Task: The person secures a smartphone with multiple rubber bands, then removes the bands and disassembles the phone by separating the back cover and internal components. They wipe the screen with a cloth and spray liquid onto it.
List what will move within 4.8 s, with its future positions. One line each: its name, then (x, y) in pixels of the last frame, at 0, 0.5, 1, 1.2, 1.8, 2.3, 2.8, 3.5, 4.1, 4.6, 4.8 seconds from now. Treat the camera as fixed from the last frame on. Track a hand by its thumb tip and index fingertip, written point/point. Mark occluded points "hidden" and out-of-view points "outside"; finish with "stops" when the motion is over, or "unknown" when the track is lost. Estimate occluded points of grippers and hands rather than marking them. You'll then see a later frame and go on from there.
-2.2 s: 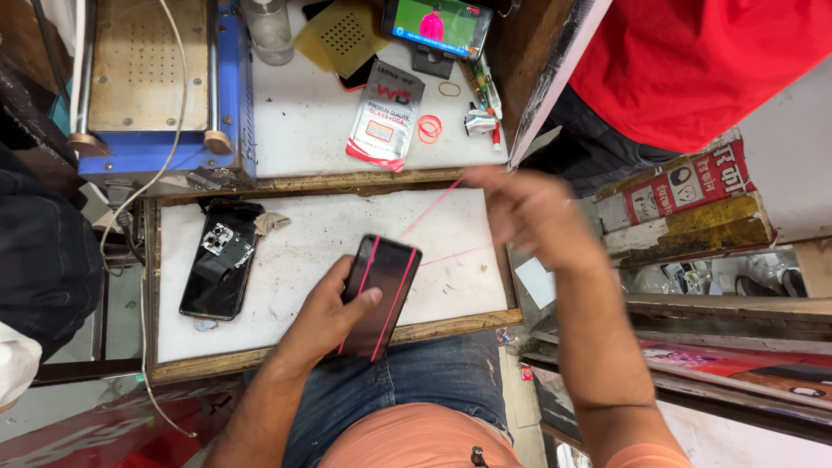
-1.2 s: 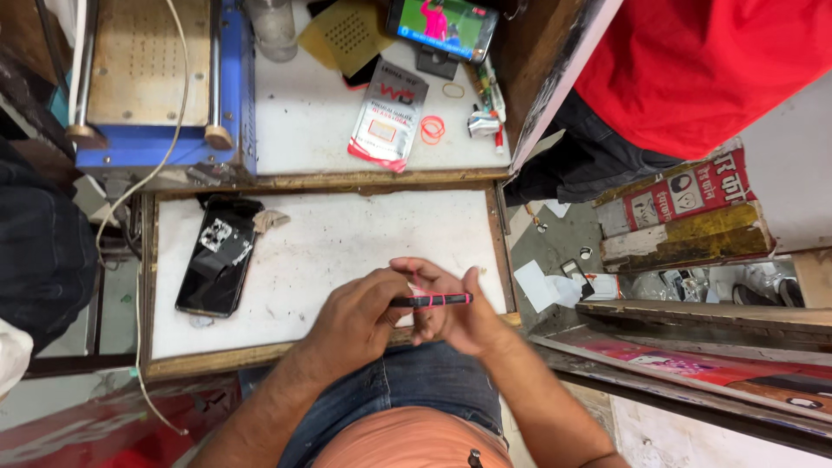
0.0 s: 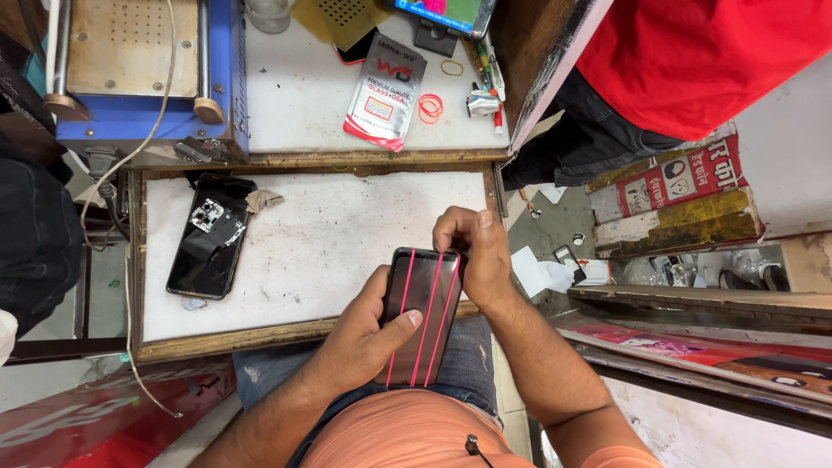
black smartphone: (420, 316) (332, 212) (335, 218) (358, 242) (371, 251) (414, 286) (382, 275) (364, 244) (362, 279) (375, 339) (325, 264)
pink rubber band: (439, 316) (343, 199) (345, 207) (361, 230) (371, 240) (424, 288) (390, 281) (374, 241) (370, 279) (380, 349) (336, 267)
orange rubber band: hidden hidden hidden hidden hidden hidden hidden (432, 116) (412, 200) (393, 275) (372, 243)
left hand: (415, 313)/(419, 283) (318, 219)/(287, 182) (324, 228)/(290, 194) (265, 236)/(275, 212) (315, 252)/(311, 219) (396, 328)/(391, 276) (361, 310)/(348, 256) (362, 260)/(349, 246) (353, 265)/(359, 240) (380, 331)/(387, 305) (335, 264)/(333, 243)
right hand: (490, 213)/(444, 244) (434, 271)/(420, 260) (414, 264)/(405, 244) (423, 251)/(404, 240) (449, 235)/(430, 217) (486, 216)/(462, 229) (455, 222)/(445, 227) (429, 141)/(433, 129) (392, 236)/(384, 242) (430, 287)/(409, 278) (479, 254)/(471, 257)

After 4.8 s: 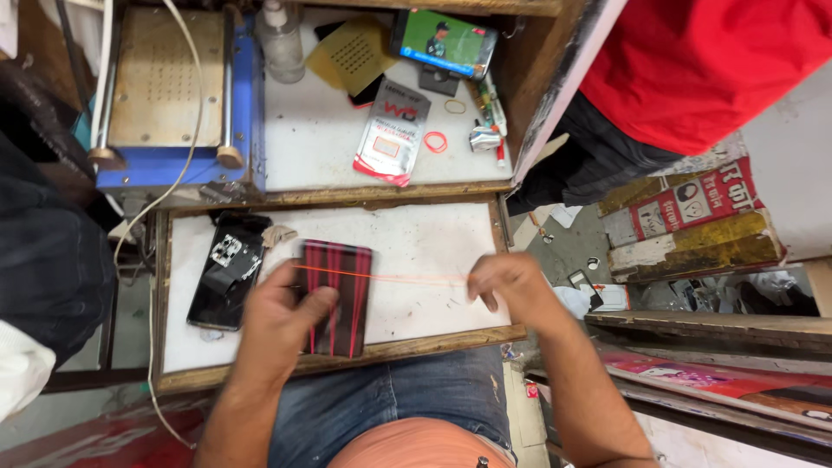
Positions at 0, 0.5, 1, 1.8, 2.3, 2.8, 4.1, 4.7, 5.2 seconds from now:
black smartphone: (334, 298) (398, 272) (398, 280) (397, 293) (401, 289) (422, 301) (370, 268) (380, 276) (379, 280)
pink rubber band: (345, 300) hidden hidden (406, 296) (410, 292) hidden (379, 271) (390, 280) (389, 283)
orange rubber band: (380, 276) (387, 273) (392, 270) (400, 264) (405, 260) (435, 299) (382, 231) (385, 233) (384, 240)
pink rubber band: hidden hidden hidden (432, 144) (432, 144) (432, 144) (447, 163) (416, 230) (414, 237)
left hand: (344, 298)/(342, 278) (382, 281)/(380, 261) (397, 284)/(402, 265) (395, 280)/(400, 261) (401, 277)/(406, 260) (418, 309)/(416, 290) (363, 281)/(358, 259) (376, 276)/(351, 228) (375, 275)/(349, 229)
right hand: (484, 285)/(476, 288) (444, 324)/(444, 322) (421, 325)/(412, 291) (437, 248)/(428, 237) (434, 260)/(434, 241) (413, 266)/(418, 280) (451, 168)/(451, 171) (424, 241)/(422, 236) (422, 249)/(420, 245)

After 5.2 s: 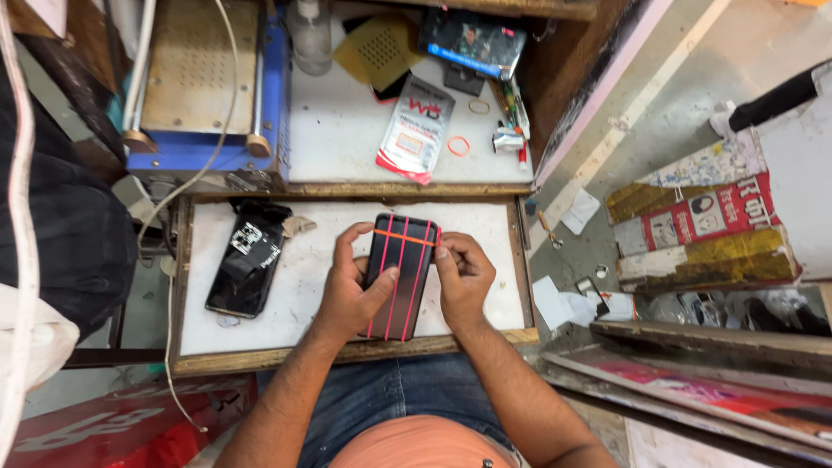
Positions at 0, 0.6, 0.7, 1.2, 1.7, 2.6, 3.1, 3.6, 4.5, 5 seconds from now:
black smartphone: (397, 277) (395, 297) (404, 308) (407, 351) (409, 279) (433, 279) (408, 276) (406, 274) (399, 282) (409, 286)
pink rubber band: (407, 281) (404, 302) (413, 313) (411, 362) hidden hidden (418, 282) (416, 277) (409, 285) (418, 289)
orange rubber band: (404, 238) (402, 254) (416, 269) (443, 330) (445, 312) (450, 279) (418, 248) (409, 232) (403, 235) (417, 245)
pink rubber band: (438, 237) (436, 257) (436, 261) (434, 282) (461, 253) (426, 280) (411, 275) (412, 265) (403, 270) (407, 277)
left hand: (394, 272)/(370, 225) (390, 298)/(399, 276) (399, 308)/(409, 281) (404, 357)/(408, 333) (388, 292)/(385, 274) (404, 291)/(410, 281) (402, 285)/(403, 268) (406, 277)/(405, 252) (403, 286)/(403, 260) (408, 291)/(406, 265)
right hand: (441, 248)/(439, 245) (433, 272)/(424, 271) (427, 286)/(418, 283) (455, 295)/(436, 288) (546, 232)/(504, 226) (514, 270)/(446, 250) (440, 280)/(442, 270) (442, 278)/(443, 269) (443, 276)/(444, 264) (441, 272)/(444, 237)

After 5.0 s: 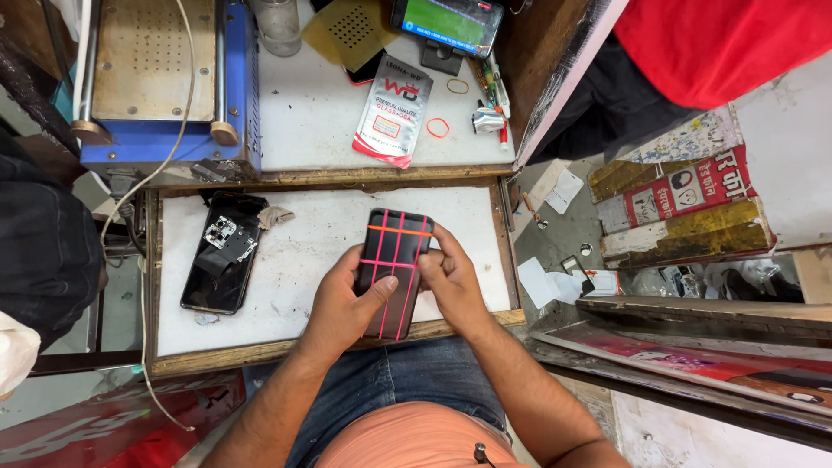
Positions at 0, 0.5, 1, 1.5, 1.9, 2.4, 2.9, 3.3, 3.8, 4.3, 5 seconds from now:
black smartphone: (393, 273) (389, 292) (395, 284) (397, 282) (404, 263) (329, 262) (325, 259) (383, 306) (360, 282) (425, 252) (419, 235)
pink rubber band: (402, 276) (400, 293) (404, 287) (408, 283) (413, 267) hidden hidden hidden hidden hidden hidden
orange rubber band: (399, 230) (395, 241) (402, 238) (397, 236) (416, 222) (380, 258) (343, 297) (374, 353) (353, 330) hidden hidden
pink rubber band: (389, 264) (389, 275) (396, 271) (396, 269) (402, 250) (371, 264) (339, 278) (379, 328) (358, 308) hidden hidden
orange rubber band: (438, 127) (438, 127) (438, 127) (438, 127) (438, 127) (438, 127) (433, 123) (418, 177) (394, 260) (415, 256) (409, 241)
left hand: (391, 278)/(389, 251) (361, 270)/(362, 262) (367, 263)/(364, 237) (370, 268)/(365, 237) (386, 284)/(370, 236) (341, 259)/(307, 236) (329, 257)/(315, 241) (375, 289)/(389, 268) (362, 279)/(364, 254) (402, 265)/(406, 250) (406, 255)/(408, 241)
right hand: (425, 257)/(427, 222) (417, 262)/(413, 229) (424, 259)/(419, 226) (424, 255)/(433, 237) (430, 250)/(447, 219) (416, 234)/(409, 220) (432, 129)/(436, 128) (404, 274)/(398, 267) (499, 285)/(492, 288) (459, 336)/(448, 302) (427, 305)/(426, 276)

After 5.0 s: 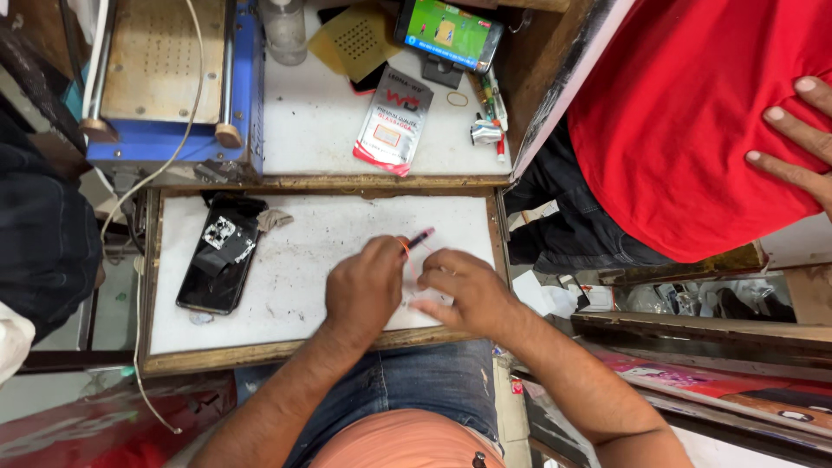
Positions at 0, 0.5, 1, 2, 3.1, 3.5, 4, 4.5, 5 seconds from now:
black smartphone: (415, 242) (401, 303) (402, 307) (336, 277) (335, 293) (357, 312) (286, 295) (386, 285) (393, 345)
orange rubber band: hidden hidden hidden (340, 324) (336, 338) (322, 342) (302, 347) hidden hidden
pink rubber band: hidden hidden hidden (340, 292) (338, 314) (323, 317) (300, 322) hidden hidden
orange rubber band: (404, 247) (429, 296) (432, 306) (332, 226) (334, 253) (361, 303) (274, 259) (405, 271) (409, 345)
yellow rubber band: (456, 99) (456, 99) (456, 99) (456, 99) (435, 242) (425, 307) (398, 272) (380, 301) (386, 340)
left hand: (402, 261)/(403, 247) (419, 317)/(410, 288) (421, 328)/(408, 277) (341, 278)/(367, 272) (310, 311)/(373, 279) (347, 356)/(384, 309) (296, 332)/(346, 269) (387, 324)/(379, 285) (380, 376)/(400, 302)
right hand: (420, 310)/(420, 282) (436, 227)/(427, 264) (439, 230)/(438, 270) (444, 162)/(443, 152) (392, 287)/(390, 288) (497, 235)/(443, 252) (522, 234)/(511, 248) (422, 361)/(407, 329) (522, 232)/(448, 232)

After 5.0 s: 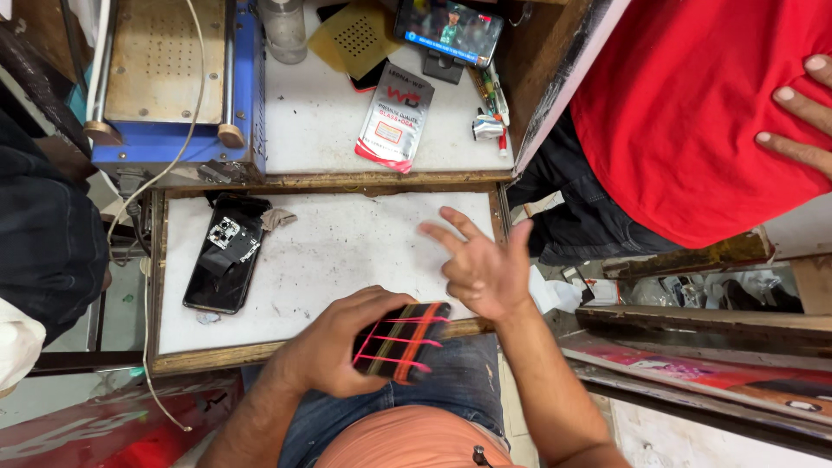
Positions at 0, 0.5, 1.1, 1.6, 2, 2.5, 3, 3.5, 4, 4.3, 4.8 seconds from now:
black smartphone: (400, 341) (385, 285) (362, 311) (371, 307) (405, 366) (385, 286) (379, 292) (378, 278) (361, 301) (367, 296) (383, 266)
orange rubber band: hidden hidden (358, 373) (365, 370) (363, 396) (340, 309) (347, 292) (379, 288) (341, 263) (326, 259) (337, 282)
pink rubber band: hidden hidden (360, 337) (369, 335) (392, 381) (374, 294) (387, 290) (376, 289) (364, 288) (355, 281) (370, 270)
orange rubber band: (416, 341) (399, 265) (362, 251) (373, 249) (458, 336) (442, 256) (451, 285) (425, 319) (396, 358) (420, 334) (435, 242)
yellow rubber band: (393, 337) (368, 300) (360, 289) (370, 285) (424, 348) (415, 270) (428, 283) (405, 304) (378, 329) (390, 311) (408, 251)
left hand: (388, 372)/(406, 298) (386, 321)/(401, 268) (309, 288)/(402, 292) (340, 296)/(411, 294) (422, 368)/(426, 383) (321, 292)/(380, 270) (347, 309)/(347, 292) (367, 293)/(360, 273) (347, 308)/(331, 227) (335, 290)/(323, 231) (375, 301)/(330, 271)
right hand: (527, 226)/(453, 228) (410, 305)/(405, 297) (430, 288)/(411, 288) (424, 276)/(423, 263) (413, 316)/(409, 329) (425, 264)/(421, 238) (431, 298)/(437, 280) (390, 300)/(383, 281) (404, 322)/(374, 302) (419, 287)/(374, 287) (410, 279)/(448, 211)

